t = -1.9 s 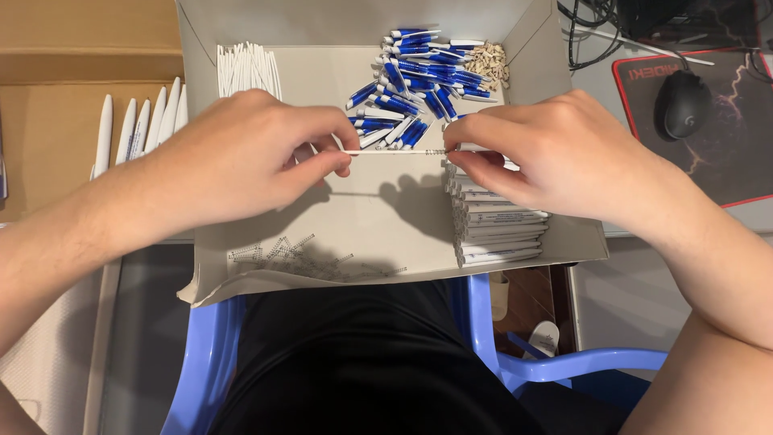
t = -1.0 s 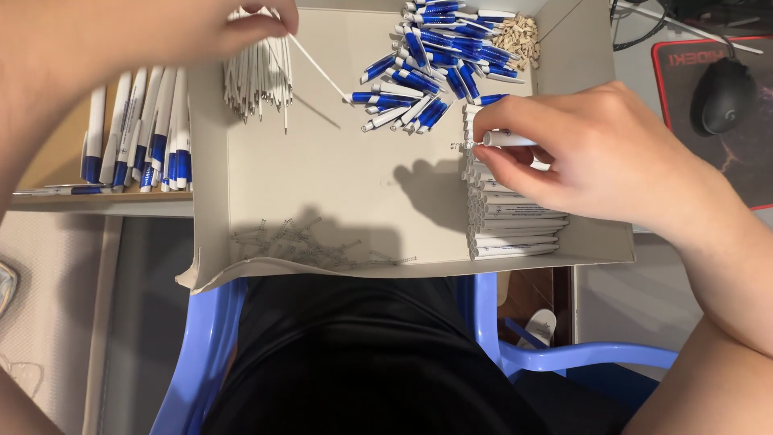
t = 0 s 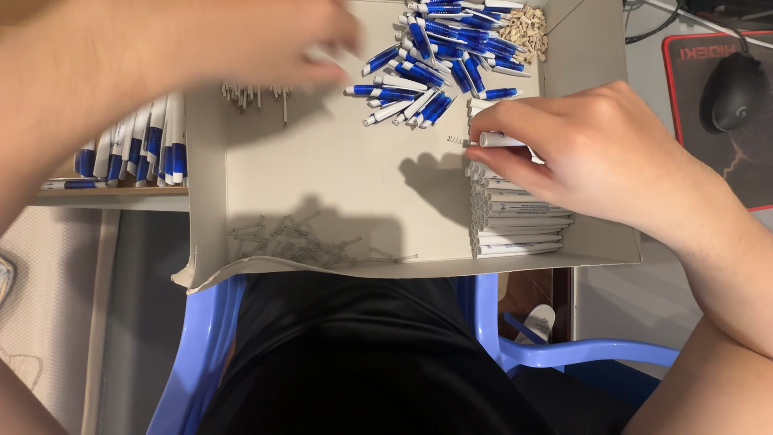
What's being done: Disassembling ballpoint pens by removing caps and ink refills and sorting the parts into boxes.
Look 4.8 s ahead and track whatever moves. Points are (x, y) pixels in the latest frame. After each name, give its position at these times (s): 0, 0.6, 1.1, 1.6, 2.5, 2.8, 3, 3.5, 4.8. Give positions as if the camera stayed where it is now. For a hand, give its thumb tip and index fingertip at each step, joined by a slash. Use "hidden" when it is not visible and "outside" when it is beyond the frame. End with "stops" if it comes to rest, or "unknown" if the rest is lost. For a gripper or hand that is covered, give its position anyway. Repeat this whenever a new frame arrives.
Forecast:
small metal spring: (458, 140) (447, 153) hidden hidden hidden hidden hidden hidden hidden
white pen barrel: (502, 140) (493, 142) (520, 125) (520, 188) hidden hidden hidden hidden hidden
white ballpoint pen body: (86, 155) (86, 155) (86, 155) (86, 155) (86, 155) (86, 155) (74, 105) outside (425, 138)
blue pen cap with white clip: (85, 162) (85, 162) (85, 162) (85, 162) (85, 162) (85, 162) (75, 157) hidden (398, 134)
left hand: (341, 72)/(350, 52) (447, 170)/(446, 143) (299, 172)/(288, 207) (293, 204)/(263, 195) (33, 42)/(23, 35) (97, 103)/(60, 103) (99, 101)/(72, 115) (85, 26)/(71, 13) (387, 140)/(355, 132)
right hand: (478, 147)/(489, 133) (469, 142)/(473, 142) (548, 136)/(506, 112) (531, 204)/(507, 187) (528, 232)/(517, 220) (528, 231)/(530, 221) (528, 229)/(522, 215) (539, 158)/(532, 142) (428, 140)/(416, 133)

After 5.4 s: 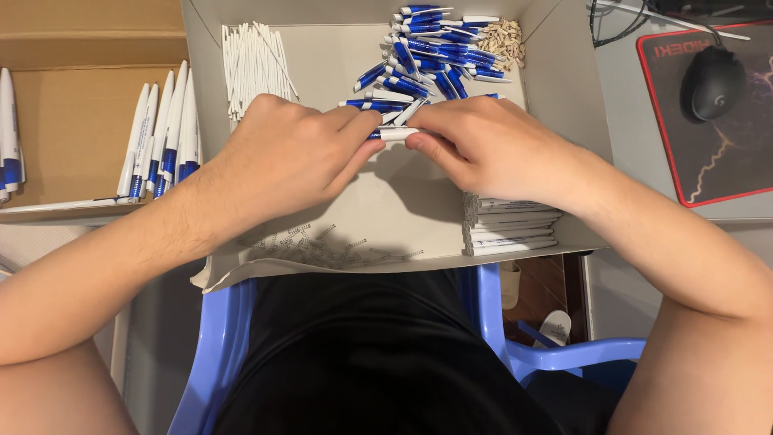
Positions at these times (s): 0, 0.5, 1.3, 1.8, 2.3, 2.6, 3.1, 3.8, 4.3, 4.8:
white ballpoint pen body: (401, 133) (400, 140) (395, 132) (392, 141) (398, 156) (389, 152) (390, 152) (391, 156) stops
blue pen cap with white clip: (374, 134) (368, 144) (360, 136) (349, 142) (350, 159) (349, 156) (348, 155) (350, 160) stops
left hand: (378, 143)/(351, 130) (375, 155)/(351, 153) (386, 149)/(359, 131) (337, 145)/(341, 152) (343, 169)/(342, 169) (344, 167)/(338, 171) (342, 167)/(341, 164) (345, 168)/(346, 172) stops
right hand: (412, 139)/(433, 155) (422, 140)/(454, 150) (410, 134)/(432, 150) (408, 146)/(408, 153) (408, 169)/(405, 158) (407, 154)/(409, 159) (408, 151)/(415, 161) (410, 156)/(415, 164) (409, 156)/(413, 166) (410, 156)/(409, 162)

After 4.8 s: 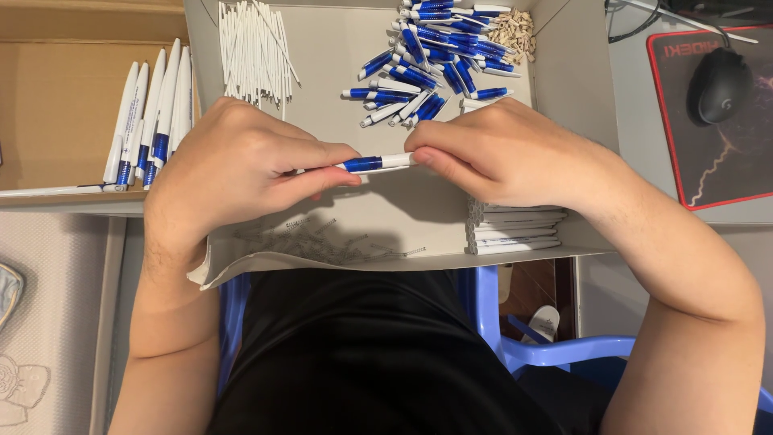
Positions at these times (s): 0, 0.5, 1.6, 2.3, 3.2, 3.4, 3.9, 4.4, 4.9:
white ballpoint pen body: (402, 160) (402, 161) (414, 157) (414, 154) (429, 130) hidden hidden hidden hidden
blue pen cap with white clip: (364, 163) (363, 164) (364, 162) (365, 157) (359, 134) (372, 135) (405, 134) stops
left hand: (354, 173)/(357, 174) (353, 173)/(357, 175) (353, 172)/(355, 174) (351, 170)/(344, 174) (340, 132)/(366, 112) (353, 132)/(380, 114) (391, 148)/(416, 117) (417, 128)/(423, 107) (412, 121)/(422, 109)
right hand: (423, 156)/(421, 162) (419, 161)/(416, 164) (419, 167)/(419, 155) (418, 162)/(410, 158) (405, 140)/(453, 159) (426, 135)/(424, 169) (416, 150)/(404, 183) (415, 151)/(373, 172) (415, 150)/(384, 175)

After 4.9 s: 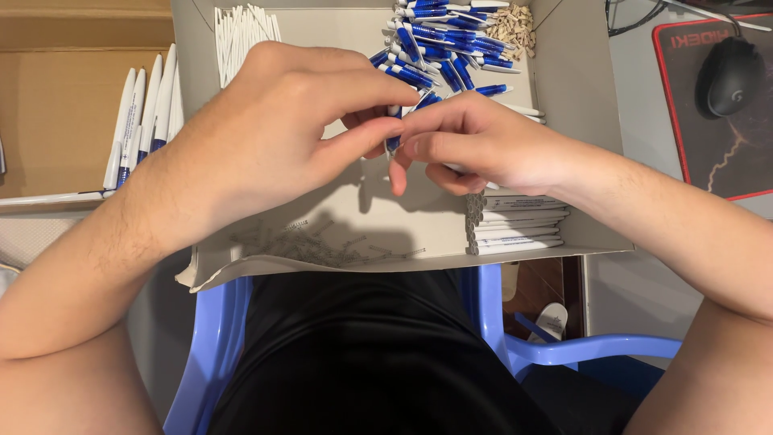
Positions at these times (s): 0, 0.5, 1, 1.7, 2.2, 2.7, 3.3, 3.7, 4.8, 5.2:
white ballpoint pen body: hidden hidden hidden (546, 30) (524, 33) (503, 36) hidden hidden hidden hidden
blue pen cap with white clip: (393, 139) (368, 114) (311, 106) hidden hidden hidden hidden hidden hidden hidden
small beige click plunger: hidden (403, 129) (448, 91) hidden hidden hidden hidden hidden hidden hidden
white ink refill: hidden hidden hidden hidden hidden hidden (432, 137) (401, 126) (398, 131) (248, 44)
left hand: (401, 122)/(412, 109) (357, 121)/(368, 103) (297, 116)/(313, 95) unknown
right hand: (408, 150)/(377, 176) (411, 121)/(387, 131) (455, 88)/(427, 97) (535, 32)/(530, 35) unknown

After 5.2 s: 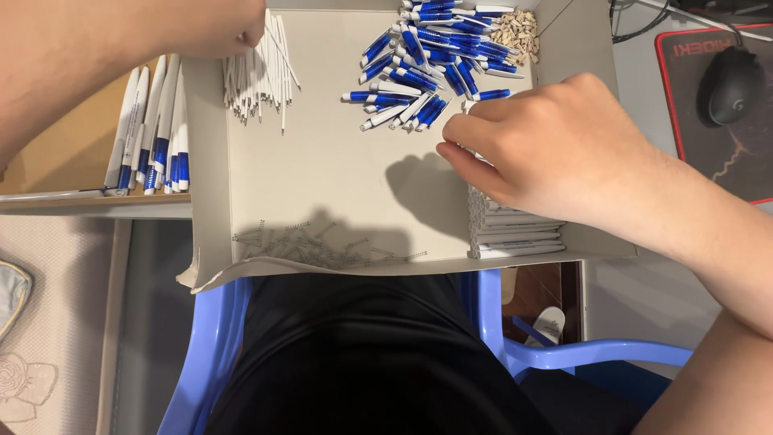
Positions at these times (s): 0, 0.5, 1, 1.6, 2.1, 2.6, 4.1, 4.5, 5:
white ballpoint pen body: hidden (470, 140) (459, 138) (511, 125) (511, 193) hidden hidden hidden hidden
white ballpoint pen with blue cap: hidden hidden hidden hidden hidden hidden (406, 208) (412, 190) (426, 174)
left hand: (219, 36)/(227, 28) (269, 53)/(292, 34) (431, 162)/(440, 175) (319, 176)/(280, 190) (232, 214)/(232, 224) (165, 85)/(164, 82) (328, 223)/(364, 196) (379, 204)/(390, 177) (375, 195)/(383, 164)
right hand: (453, 134)/(500, 150) (458, 133)/(477, 133) (465, 132)/(478, 143) (537, 138)/(492, 110) (526, 197)/(507, 193) (519, 220)/(511, 212) (528, 241)/(525, 199) (443, 206)/(426, 182) (464, 182)/(451, 166)

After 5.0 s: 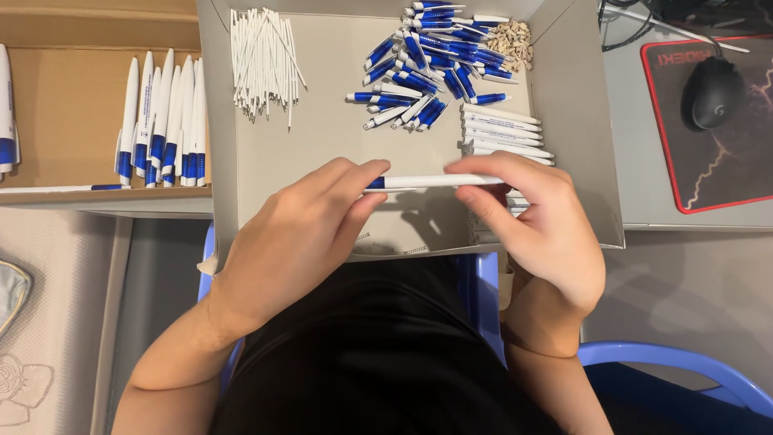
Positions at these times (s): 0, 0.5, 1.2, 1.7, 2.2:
white ballpoint pen with blue cap: (425, 181) (427, 189) (434, 188) (436, 198) (430, 183)
left hand: (378, 200)/(384, 171) (365, 201)/(380, 178) (355, 195)/(382, 182) (389, 214)/(369, 196) (380, 193)/(380, 165)
right hand: (461, 189)/(449, 174) (470, 185)/(457, 196) (478, 184)/(465, 206) (484, 189)/(476, 214) (478, 183)/(459, 176)

